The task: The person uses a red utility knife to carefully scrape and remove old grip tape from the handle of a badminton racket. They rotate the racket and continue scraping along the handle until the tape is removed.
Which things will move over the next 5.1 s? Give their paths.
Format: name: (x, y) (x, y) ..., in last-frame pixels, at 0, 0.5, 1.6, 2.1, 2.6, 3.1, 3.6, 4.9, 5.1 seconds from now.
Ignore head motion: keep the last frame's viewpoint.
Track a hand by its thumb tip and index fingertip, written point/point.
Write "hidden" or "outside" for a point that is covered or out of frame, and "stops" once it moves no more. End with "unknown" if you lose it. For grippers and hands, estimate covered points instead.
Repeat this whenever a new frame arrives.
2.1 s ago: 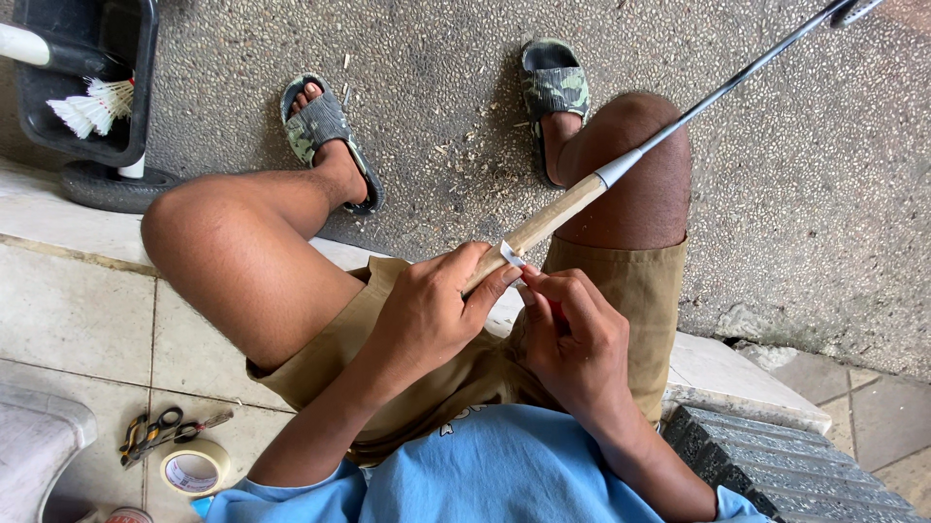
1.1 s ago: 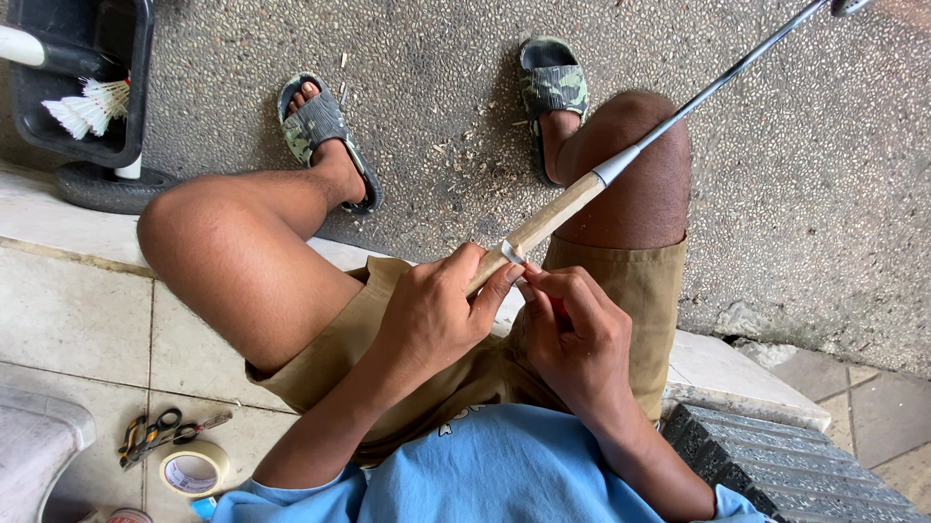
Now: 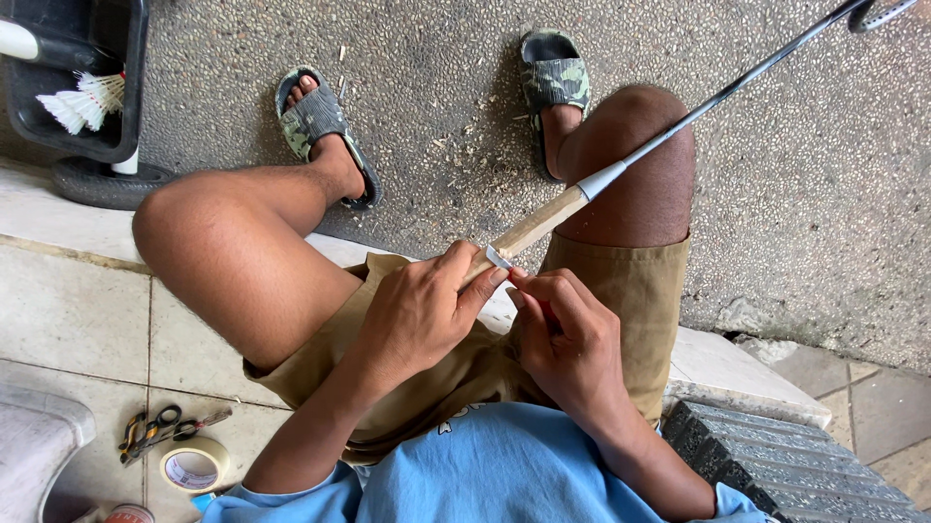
badminton racket with wooden handle: (673, 129) (676, 129) (667, 126) (669, 129) (667, 124) (664, 129) (667, 129) (652, 152) (652, 153)
left hand: (498, 274)/(477, 268) (510, 267)/(468, 278) (495, 267)/(482, 263) (510, 260)/(469, 268) (505, 262)/(501, 247) (508, 262)/(484, 256) (514, 258)/(479, 259) (490, 277)/(479, 275) (500, 267)/(471, 273)
right hand: (516, 286)/(506, 289) (523, 279)/(518, 276) (518, 286)/(511, 277) (529, 275)/(520, 274) (525, 280)/(520, 275) (533, 277)/(523, 277) (532, 273)/(523, 276) (515, 290)/(509, 282) (519, 284)/(510, 280)

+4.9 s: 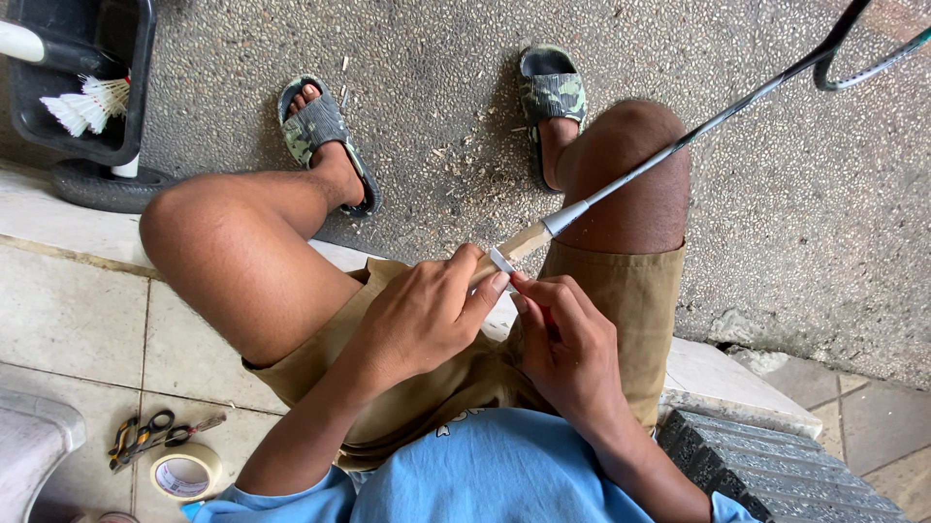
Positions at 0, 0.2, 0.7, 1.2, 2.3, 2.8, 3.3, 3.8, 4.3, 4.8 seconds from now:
red utility knife: (541, 308) (542, 305) (561, 300) (549, 302) (565, 297) (555, 297) (555, 299) (564, 295) stops
left hand: (493, 281)/(481, 280) (503, 271)/(474, 278) (522, 260)/(463, 283) (507, 270)/(489, 262) (524, 260)/(471, 274) (517, 272)/(499, 251) (516, 266)/(491, 267) (525, 259)/(484, 270) stops
right hand: (518, 293)/(512, 286) (521, 288)/(513, 284) (538, 281)/(532, 279) (528, 288)/(520, 285) (539, 274)/(537, 273) (531, 288)/(529, 270) (533, 281)/(525, 276) (536, 275)/(533, 273) (536, 269)/(539, 268) (535, 271)/(534, 275)

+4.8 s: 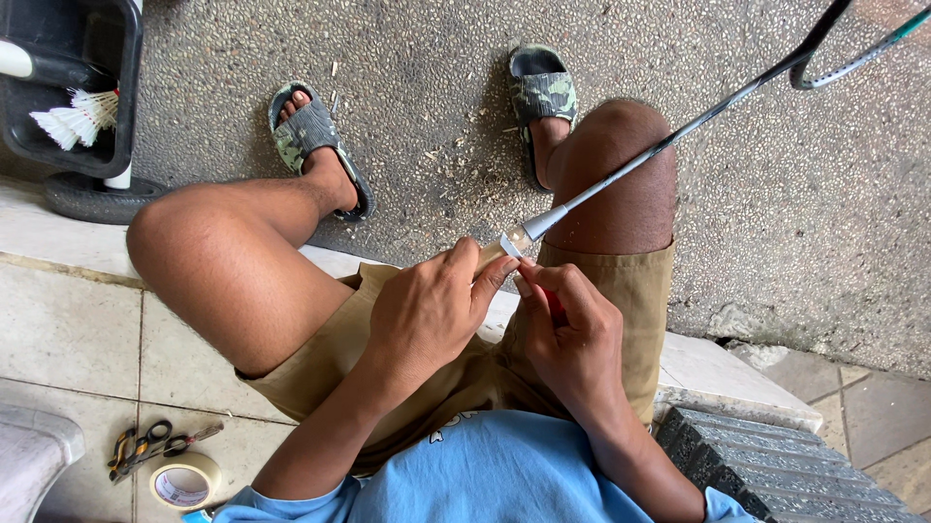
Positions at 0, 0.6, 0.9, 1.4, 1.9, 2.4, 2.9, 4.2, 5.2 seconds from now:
badminton racket with wooden handle: (634, 161) (634, 165) (635, 166) (638, 166) (650, 160) (633, 165) (628, 162) (649, 146) outside
red utility knife: (550, 298) (552, 298) (557, 297) (556, 292) (548, 286) (554, 281) (530, 269) (571, 251) (567, 25)
left hand: (510, 263)/(471, 273) (513, 261)/(465, 279) (519, 258)/(466, 277) (522, 251)/(463, 274) (510, 255)/(477, 271) (491, 251)/(471, 260) (496, 253)/(459, 266) (504, 247)/(458, 281) (482, 180)/(543, 138)
right hand: (519, 276)/(517, 280) (517, 272)/(520, 275) (522, 271)/(527, 269) (527, 266)/(532, 267) (525, 273)/(529, 251) (550, 282)/(530, 261) (517, 263)/(515, 256) (540, 229)/(527, 245) outside

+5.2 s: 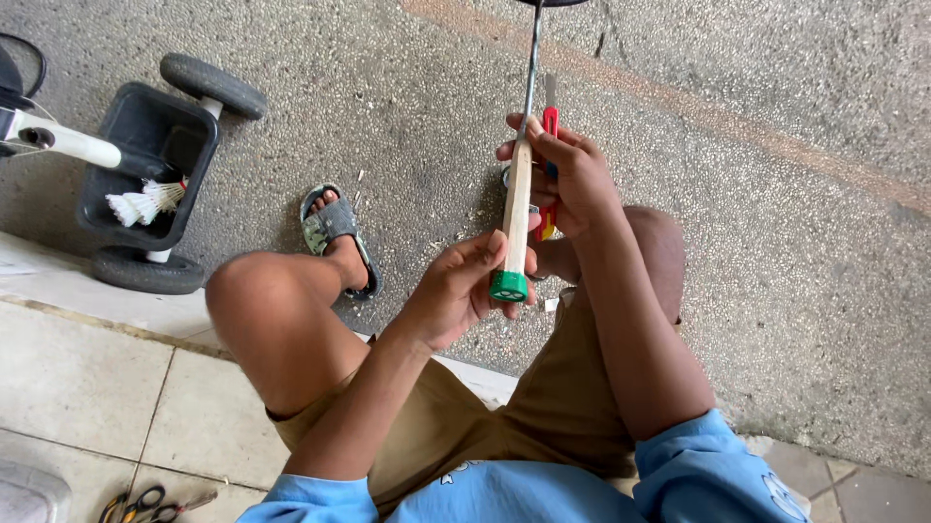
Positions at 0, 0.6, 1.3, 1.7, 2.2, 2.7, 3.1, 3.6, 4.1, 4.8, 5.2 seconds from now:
badminton racket with wooden handle: (532, 73) (504, 92) (503, 98) (507, 97) (507, 106) (500, 122) (502, 131) (494, 136) (497, 131) (502, 128) (511, 123)
red utility knife: (550, 157) (532, 153) (528, 154) (531, 156) (532, 156) (526, 166) (530, 179) (523, 183) (527, 178) (531, 177) (534, 176)
left hand: (499, 244)/(537, 223) (494, 225)/(534, 199) (487, 217)/(529, 202) (485, 223)/(531, 199) (480, 222)/(529, 200) (481, 226)/(529, 211) (485, 251)/(531, 230) (483, 251)/(526, 229) (488, 258)/(530, 236) stops
right hand: (532, 131)/(509, 122) (516, 117)/(488, 117) (515, 126)/(486, 123) (516, 122)/(489, 122) (515, 125)/(490, 127) (503, 124)/(492, 141) (501, 138)/(492, 156) (490, 138)/(486, 165) (498, 142)/(484, 160) (508, 150)/(486, 154) (512, 145)/(493, 149)

